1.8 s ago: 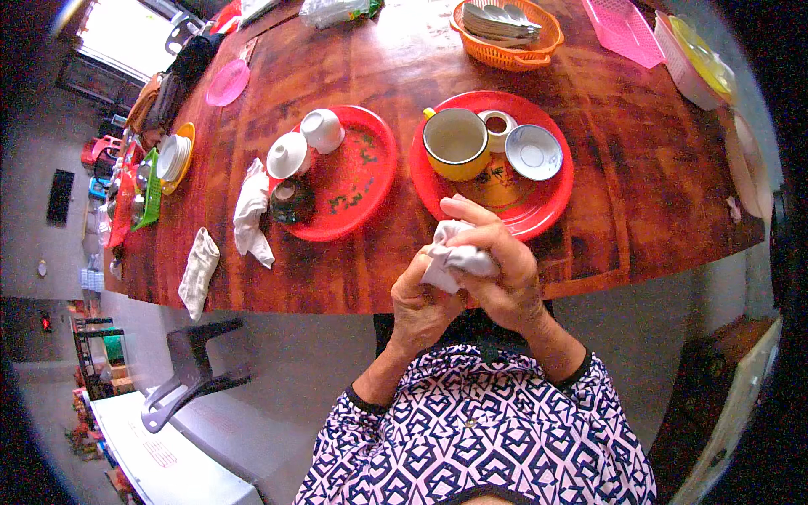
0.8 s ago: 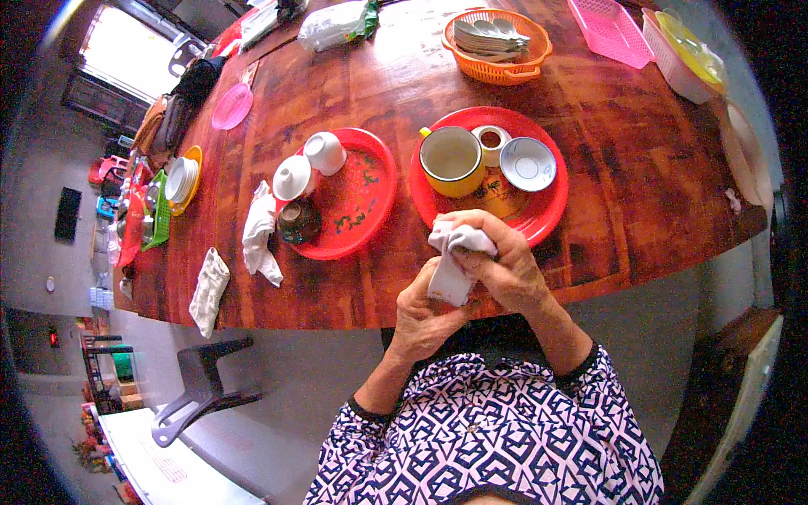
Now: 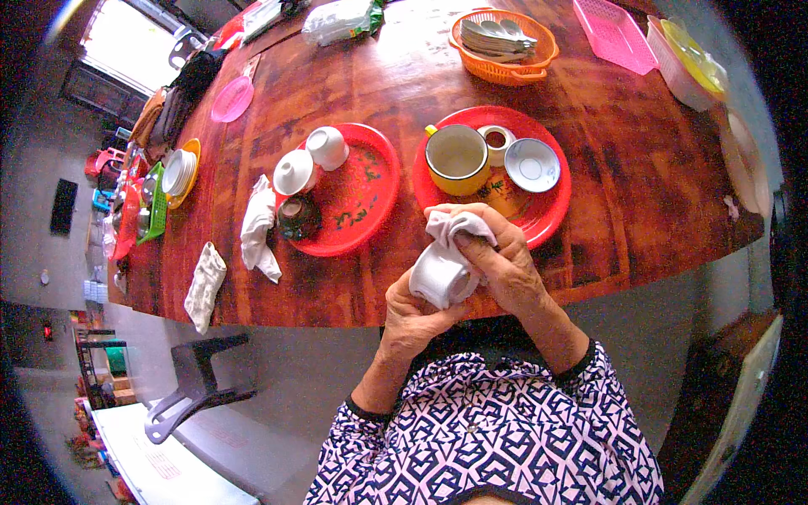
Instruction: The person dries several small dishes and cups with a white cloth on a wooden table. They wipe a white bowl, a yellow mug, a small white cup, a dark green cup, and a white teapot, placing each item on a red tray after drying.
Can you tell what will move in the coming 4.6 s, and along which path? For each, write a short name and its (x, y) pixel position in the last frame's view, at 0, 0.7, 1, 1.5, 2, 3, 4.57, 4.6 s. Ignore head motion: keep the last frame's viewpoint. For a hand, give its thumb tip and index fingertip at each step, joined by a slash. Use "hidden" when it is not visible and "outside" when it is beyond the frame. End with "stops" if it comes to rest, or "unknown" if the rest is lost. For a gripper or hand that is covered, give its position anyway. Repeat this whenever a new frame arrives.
white drying cloth: (460, 227) (447, 261) (457, 271) (468, 252) (459, 313) (468, 269) (471, 248) (473, 244)
white ceramic cup with open base: (442, 275) (427, 246) (430, 252) (437, 258) (437, 253) (440, 245) (467, 286) (467, 284)
left hand: (467, 306)/(451, 256) (397, 254)/(432, 232) (404, 258)/(430, 236) (412, 257)/(436, 236) (406, 254)/(429, 237) (403, 252)/(434, 230) (435, 271)/(458, 253) (433, 270)/(458, 252)
right hand: (456, 235)/(441, 212) (445, 276)/(439, 245) (457, 291)/(446, 270) (469, 262)/(464, 223) (460, 317)/(448, 280) (457, 270)/(466, 236) (469, 262)/(452, 237) (471, 259)/(454, 235)

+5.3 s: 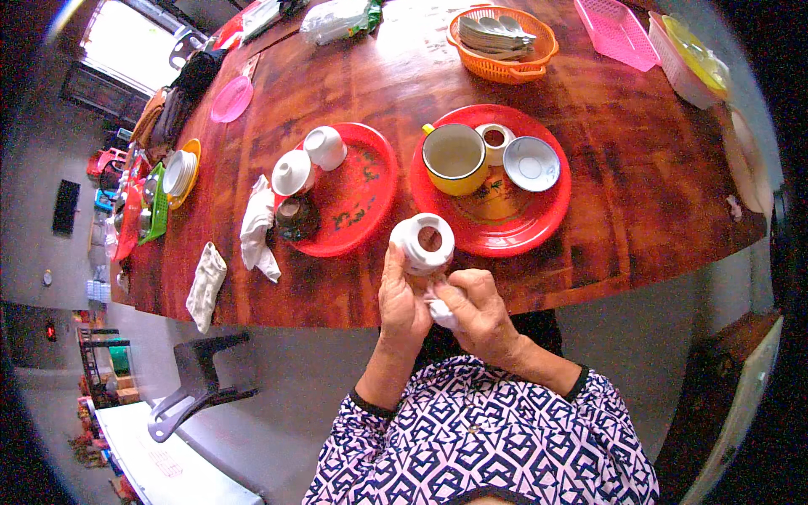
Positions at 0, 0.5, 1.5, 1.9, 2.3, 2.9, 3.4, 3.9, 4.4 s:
white drying cloth: (441, 311) (487, 273) (558, 240) (568, 231) (566, 237) (560, 247) (488, 272) (481, 271) (470, 247)
white ceramic cup with open base: (423, 242) (438, 246) (506, 208) (529, 172) (529, 163) stops
dark green cup: (297, 217) (297, 217) (297, 217) (297, 217) (297, 217) (297, 217) (297, 217) (306, 230) (424, 244)
left hand: (394, 245)/(418, 228) (436, 259)/(442, 239) (503, 236)/(506, 225) (529, 207)/(533, 193) (531, 195)/(534, 183) (536, 207)/(525, 178) (323, 219)/(267, 212) (336, 230)/(290, 224) (459, 263)/(403, 229)
right hand: (448, 307)/(443, 279) (488, 286)/(486, 254) (555, 247)/(559, 221) (562, 236)/(568, 213) (557, 244)/(567, 218) (559, 249)/(560, 231) (492, 276)/(482, 252) (483, 269)/(474, 249) (456, 249)/(457, 219)

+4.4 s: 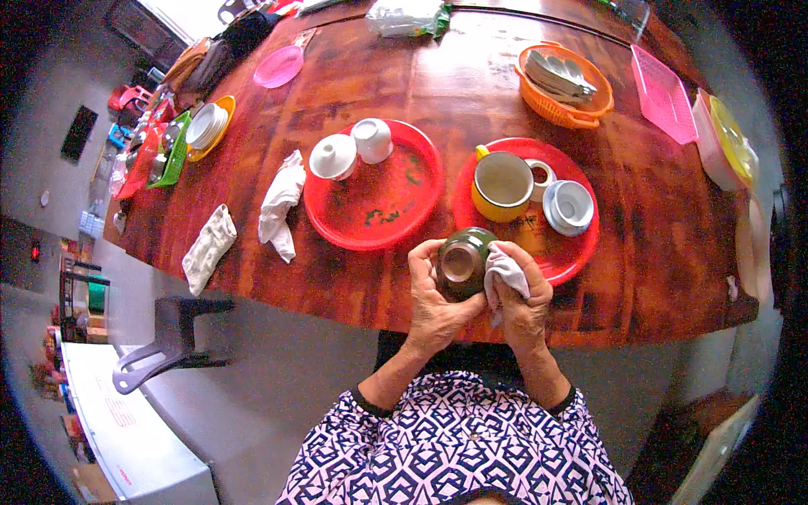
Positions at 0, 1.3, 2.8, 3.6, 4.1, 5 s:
white drying cloth: (504, 274) (528, 256) (482, 306) (465, 289) (485, 286) (461, 283)
dark green cup: (463, 261) (502, 305) (487, 273) (460, 308) (460, 278) (462, 259)
left hand: (488, 286)/(444, 242) (509, 333)/(508, 297) (444, 279)/(478, 291) (440, 271)/(463, 291) (424, 254)/(461, 254) (422, 258)/(461, 250)
right hand: (491, 273)/(498, 245) (511, 262)/(511, 245) (467, 323)/(479, 310) (468, 289)/(474, 276) (484, 298)/(488, 292) (462, 309)/(459, 298)

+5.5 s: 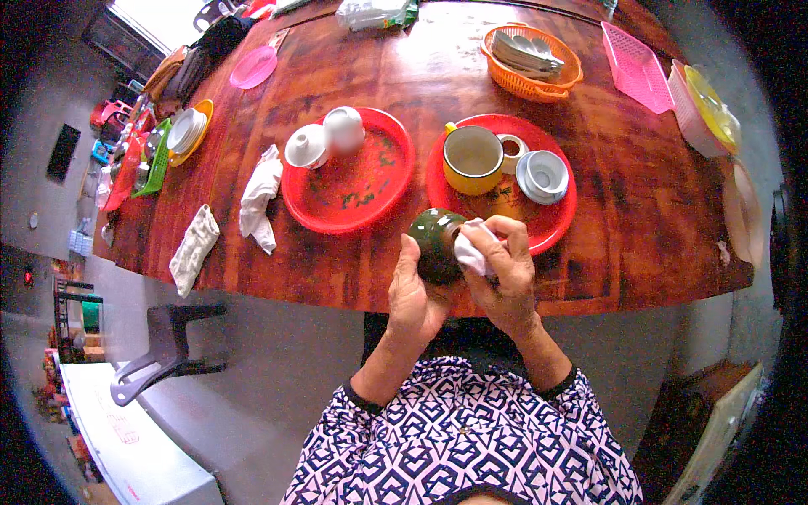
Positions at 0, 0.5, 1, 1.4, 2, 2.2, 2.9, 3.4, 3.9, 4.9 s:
white drying cloth: (475, 247) (504, 265) (541, 236) (475, 268) (473, 273) (480, 271) (455, 276) (475, 214) (453, 244) (469, 233)
dark green cup: (437, 245) (449, 250) (449, 256) (453, 257) (452, 258) (451, 289) (440, 292) (457, 268) (441, 284) (444, 274)
left hand: (401, 234)/(439, 221) (416, 240)/(451, 234) (431, 253)/(453, 248) (443, 268)/(462, 266) (453, 277)/(463, 269) (457, 288)/(465, 278) (484, 312)/(477, 276) (482, 305)/(469, 263) (469, 302)/(457, 266) (428, 275)/(446, 254)
right hand: (464, 263)/(469, 231) (506, 261)/(506, 236) (552, 228)/(549, 224) (454, 302)/(464, 269) (467, 280)/(471, 267) (472, 276)/(478, 258) (454, 292)/(456, 268) (482, 213)/(469, 211) (453, 251)/(448, 233) (419, 300)/(411, 283)

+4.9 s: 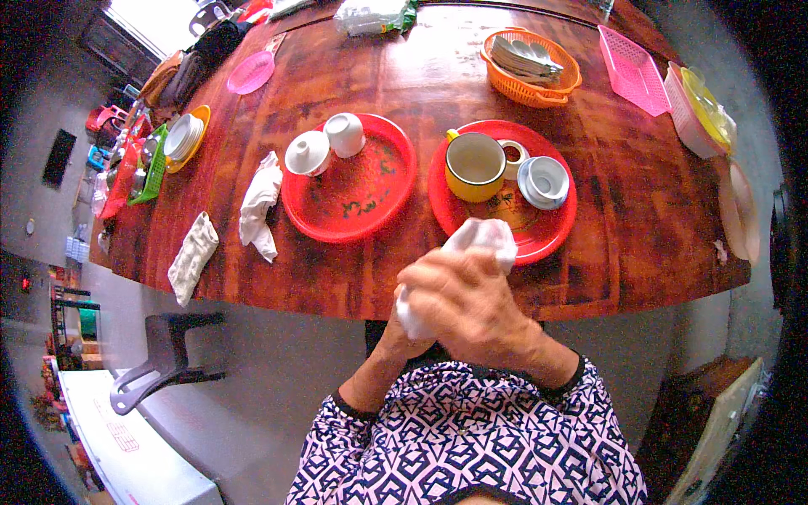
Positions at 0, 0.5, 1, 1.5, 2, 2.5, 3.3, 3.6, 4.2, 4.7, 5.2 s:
white drying cloth: (477, 242) (474, 230) (484, 230) (436, 286) (484, 220) (457, 263) (453, 258) (456, 223) (439, 271) (455, 264) (483, 243)
dark green cup: (451, 282) (452, 277) (467, 284) (432, 241) (444, 257) (419, 242) (427, 246) (433, 255) (435, 248) (440, 254) (452, 255)
left hand: (434, 283)/(452, 262) (473, 304)/(462, 263) (457, 299)/(463, 269) (407, 260)/(431, 243) (410, 248)/(435, 233) (391, 235)/(416, 219) (420, 242)/(433, 229) (430, 255)/(441, 241) (392, 243)/(439, 244) (397, 242)/(440, 232) (409, 238)/(445, 231)
right hand: (428, 309)/(421, 293) (486, 231)/(467, 224) (488, 232)/(475, 230) (441, 289)/(443, 275) (485, 231)/(474, 216) (456, 274)/(463, 253) (451, 285)/(454, 255) (462, 243)/(452, 216) (432, 306)/(418, 281) (453, 282)/(452, 258) (490, 230)/(466, 224)

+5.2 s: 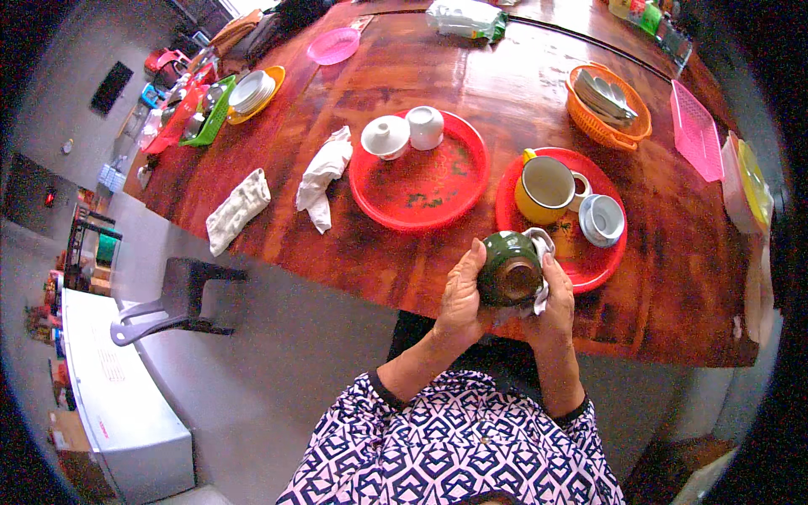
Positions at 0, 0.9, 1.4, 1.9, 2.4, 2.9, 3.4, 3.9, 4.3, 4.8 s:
white drying cloth: (540, 263) (504, 297) (487, 270) (502, 268) (490, 298) (508, 287) (499, 286) (497, 292) (482, 309) (533, 294)
dark green cup: (510, 268) (486, 269) (479, 279) (475, 279) (478, 266) (476, 274) (484, 294) (484, 292) (485, 298) (500, 306)
left hand: (474, 242)/(507, 243) (472, 250)/(494, 240) (454, 253)/(489, 252) (441, 245)/(487, 243) (437, 238)/(497, 247) (430, 241)/(489, 245) (445, 258)/(498, 267) (441, 256)/(498, 265) (447, 264)/(495, 273) (480, 269)/(515, 279)
right hand: (550, 252)/(528, 241) (492, 316)/(496, 295) (491, 299)/(487, 276) (505, 293)/(499, 265) (497, 324)/(499, 309) (511, 307)/(510, 285) (498, 312)/(496, 294) (506, 303)/(503, 286) (491, 329)/(485, 312) (548, 307)/(547, 288)

